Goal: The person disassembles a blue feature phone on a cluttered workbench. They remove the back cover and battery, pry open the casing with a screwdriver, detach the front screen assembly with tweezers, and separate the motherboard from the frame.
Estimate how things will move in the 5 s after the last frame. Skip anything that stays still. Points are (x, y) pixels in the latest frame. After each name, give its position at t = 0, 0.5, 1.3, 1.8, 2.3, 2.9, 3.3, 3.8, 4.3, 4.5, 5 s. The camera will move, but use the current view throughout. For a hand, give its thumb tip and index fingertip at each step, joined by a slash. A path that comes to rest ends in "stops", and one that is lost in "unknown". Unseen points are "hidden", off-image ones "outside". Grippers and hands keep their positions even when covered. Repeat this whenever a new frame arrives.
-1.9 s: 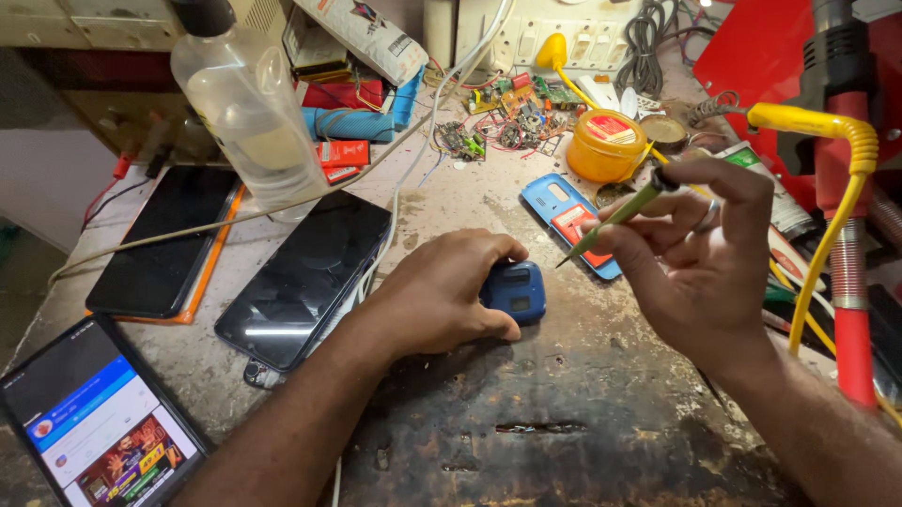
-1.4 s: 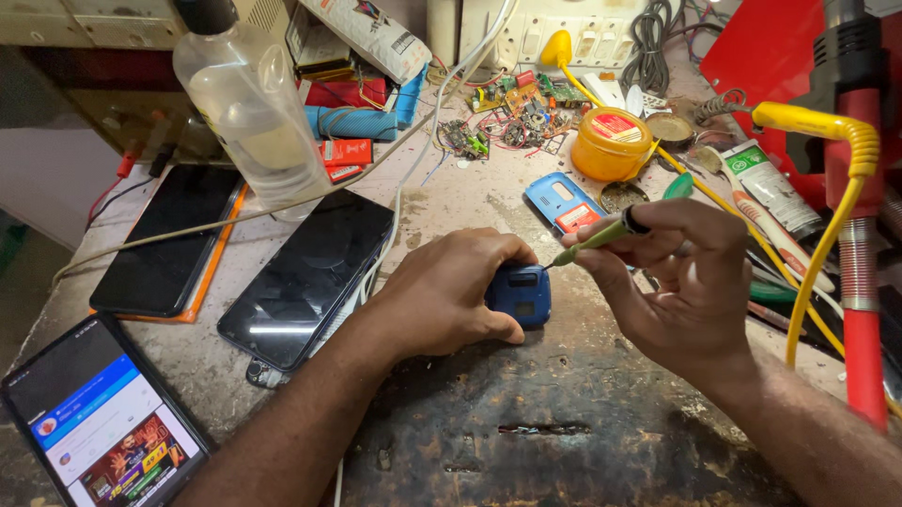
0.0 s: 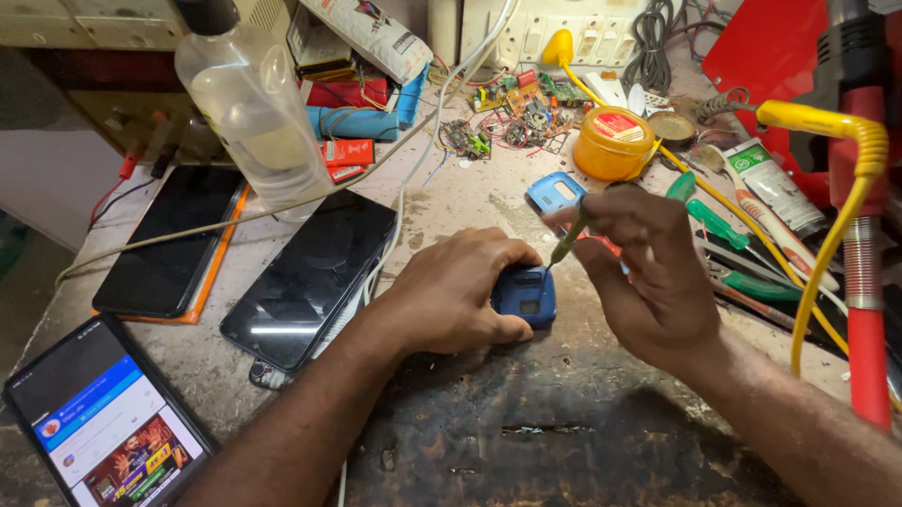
blue feature phone body: (520, 296) (517, 297) (512, 315) (506, 316) (493, 300) (505, 282) stops
green screwdriver: (567, 239) (558, 229) (573, 221) (627, 184) (655, 167) (586, 231) (571, 242) (562, 251) (562, 247) (566, 250) (565, 242)
left hand: (524, 335)/(533, 262) (522, 338)/(527, 267) (543, 290)/(539, 273) (545, 278)/(537, 275) (557, 189)/(549, 193) (527, 324)/(520, 261) (529, 324)/(525, 260) (528, 324)/(532, 278) (530, 325)/(538, 286) stops
right hand: (575, 260)/(603, 214) (562, 250)/(580, 197) (553, 247)/(589, 172) (611, 201)/(673, 131) (642, 184)/(707, 113) (581, 254)/(623, 180) (563, 267)/(597, 201) (549, 285)/(578, 223) (565, 259)/(582, 208) (583, 245)/(590, 210) (573, 244)/(586, 197)

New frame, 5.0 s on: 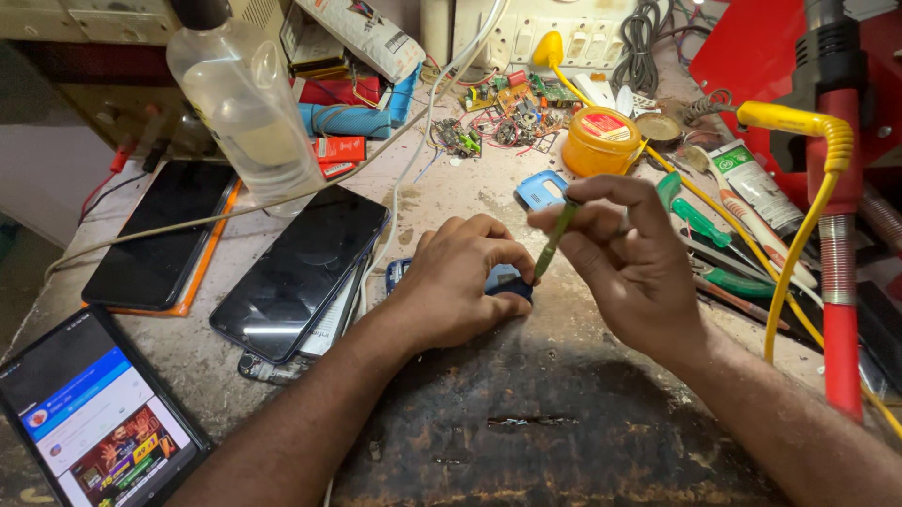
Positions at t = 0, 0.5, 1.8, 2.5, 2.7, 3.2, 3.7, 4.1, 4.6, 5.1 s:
blue feature phone body: (499, 280) (499, 281) (478, 278) (487, 251) (499, 248) (500, 240) (501, 242) (506, 240) (521, 235) (522, 229)
green screwdriver: (554, 239) (548, 241) (627, 186) (675, 218) (678, 220) (698, 228) stops
left hand: (524, 316)/(527, 282) (525, 311)/(526, 287) (551, 185)/(539, 186) (487, 290)/(476, 227) (518, 224)/(495, 170) (494, 198)/(484, 178) (501, 206)/(483, 174) (512, 216)/(486, 157) (526, 293)/(486, 164) (533, 305)/(490, 164)
right hand: (561, 242)/(575, 195) (551, 261)/(565, 200) (615, 184)/(665, 120) (668, 205)/(680, 161) (659, 199)/(676, 166) (545, 301)/(528, 261) (544, 307)/(529, 238) (545, 310)/(517, 227) (555, 301)/(530, 198) (546, 295)/(529, 202)

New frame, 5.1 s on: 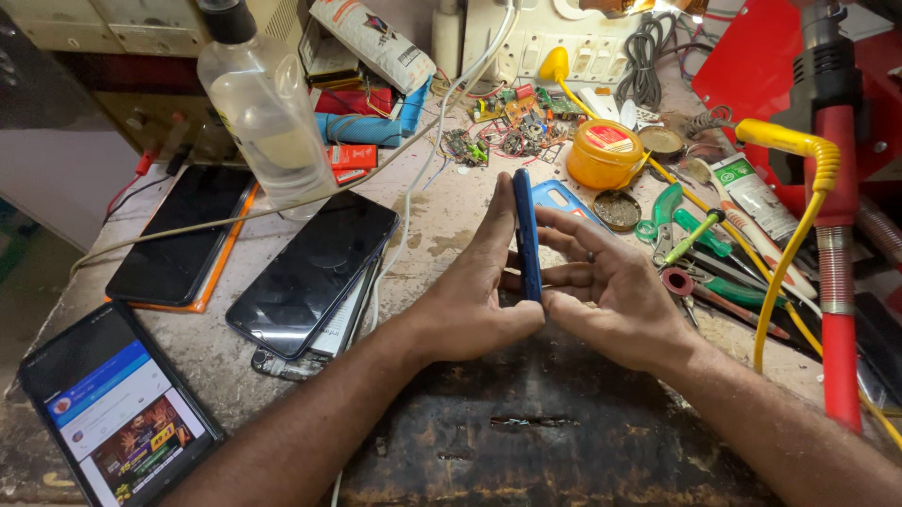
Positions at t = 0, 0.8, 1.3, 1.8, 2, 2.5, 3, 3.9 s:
blue feature phone body: (527, 237) (547, 251) (571, 264) (479, 194) (490, 196) (526, 210) (526, 218) (569, 253)
blue phone front casing with keypad: hidden hidden hidden (483, 186) (492, 188) (526, 207) (517, 218) (561, 250)
left hand: (537, 311)/(497, 174) (541, 306)/(535, 187) (555, 324)/(566, 198) (491, 222)/(407, 131) (508, 233)/(422, 135) (519, 234)/(455, 171) (541, 290)/(489, 167) (550, 323)/(552, 205)
right hand: (550, 302)/(535, 211) (570, 280)/(562, 176) (603, 213)/(591, 183) (548, 263)/(535, 220) (562, 245)/(549, 207) (598, 235)/(594, 221) (546, 297)/(558, 262) (578, 256)/(585, 163)

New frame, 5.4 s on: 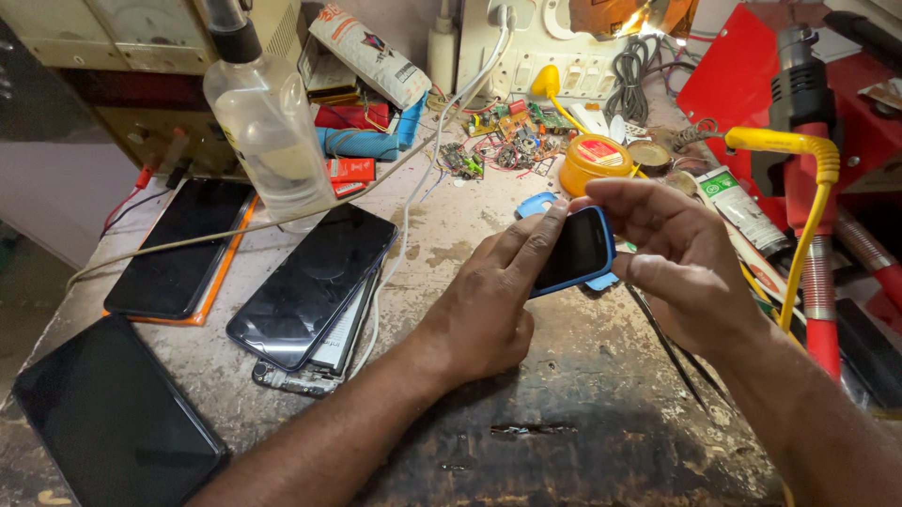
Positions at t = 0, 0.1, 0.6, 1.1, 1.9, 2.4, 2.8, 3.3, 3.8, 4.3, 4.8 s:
blue feature phone body: (564, 256) (565, 257) (561, 256) (526, 245) (529, 255) (543, 267) (542, 257) (552, 245) (637, 193) (643, 184) (529, 297)
blue phone front casing with keypad: (564, 253) (565, 256) (562, 257) (523, 245) (523, 259) (536, 270) (533, 260) (526, 250) (526, 210) (579, 247) (552, 220)
left hand: (515, 305)/(557, 199) (516, 304)/(558, 204) (512, 296)/(542, 210) (516, 289)/(521, 188) (545, 330)/(490, 168) (558, 352)/(509, 174) (560, 342)/(501, 170) (555, 337)/(483, 155) (557, 268)/(492, 164) (594, 296)/(538, 170) (516, 267)/(529, 242)
right hand: (618, 267)/(594, 193) (630, 258)/(595, 204) (629, 215)/(603, 207) (574, 271)/(560, 240) (560, 302)/(550, 256) (560, 276)/(564, 250) (554, 281)/(543, 240) (579, 251)/(552, 220) (633, 202)/(629, 156) (625, 212)/(641, 154) (551, 328)/(533, 238)

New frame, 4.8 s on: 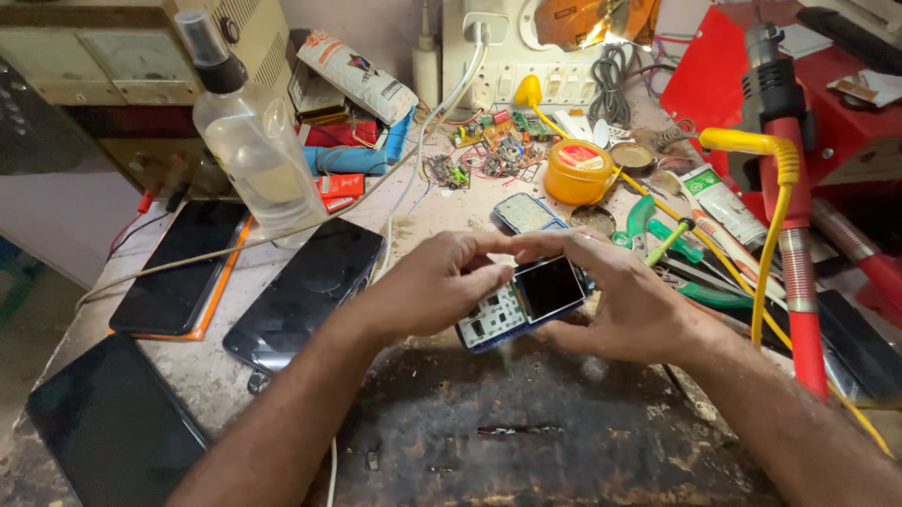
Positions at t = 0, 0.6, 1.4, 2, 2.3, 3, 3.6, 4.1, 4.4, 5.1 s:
blue feature phone body: (523, 301) (491, 241) (497, 255) (484, 281) (491, 277) (495, 282) (495, 288) (494, 285) (493, 285) (490, 291)
black tweezers: (675, 380) (675, 380) (638, 246) (630, 228) (621, 223) (626, 246) (612, 247) (624, 263) (624, 263) (607, 243)
left hand: (508, 272)/(522, 247) (488, 257)/(467, 214) (496, 232)/(489, 206) (431, 182)/(482, 217) (420, 188)/(486, 217) (387, 196)/(483, 220) (391, 201)/(485, 225) (385, 199)/(483, 220) (385, 201)/(483, 221) (399, 212)/(492, 231)
right hand: (545, 331)/(523, 244) (666, 345)/(690, 323) (660, 260)/(643, 191) (620, 225)/(626, 208) (583, 246)/(607, 216) (582, 261)/(610, 239) (567, 268)/(596, 240) (576, 275)/(615, 252) (575, 275)/(615, 252) (568, 263)/(592, 243)

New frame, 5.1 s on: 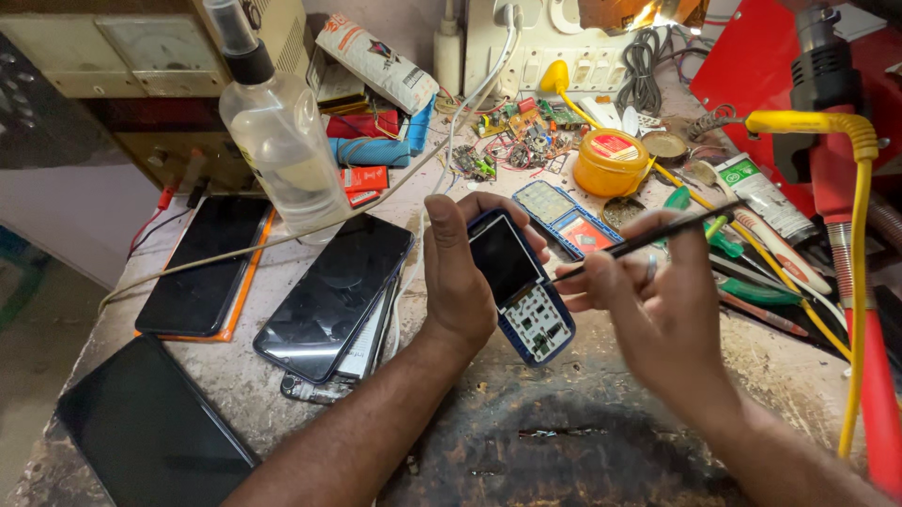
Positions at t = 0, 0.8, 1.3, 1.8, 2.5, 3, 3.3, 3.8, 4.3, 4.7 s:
blue feature phone body: (519, 287) (494, 265) (495, 272) (497, 255) (510, 251) (515, 242) (526, 241) (542, 242) (559, 243) (583, 258)
black tweezers: (648, 239) (681, 243) (658, 238) (661, 314) (658, 357) (613, 358) (610, 351) (662, 336) (671, 319) (654, 325)
left hand: (427, 207)/(518, 225) (374, 181)/(474, 199) (376, 182)/(482, 199) (375, 184)/(468, 195) (403, 177)/(475, 195) (417, 179)/(470, 199) (423, 178)/(475, 201) (439, 185)/(492, 202) (461, 187)/(508, 199) (488, 205)/(542, 212)
right hand: (598, 258)/(622, 237) (597, 277)/(653, 229) (598, 280)/(636, 237) (587, 310)/(642, 281) (562, 312)/(588, 308) (560, 310)/(577, 310) (571, 309)/(584, 307) (578, 288)/(605, 290) (584, 293)/(620, 285) (576, 313)/(615, 302)

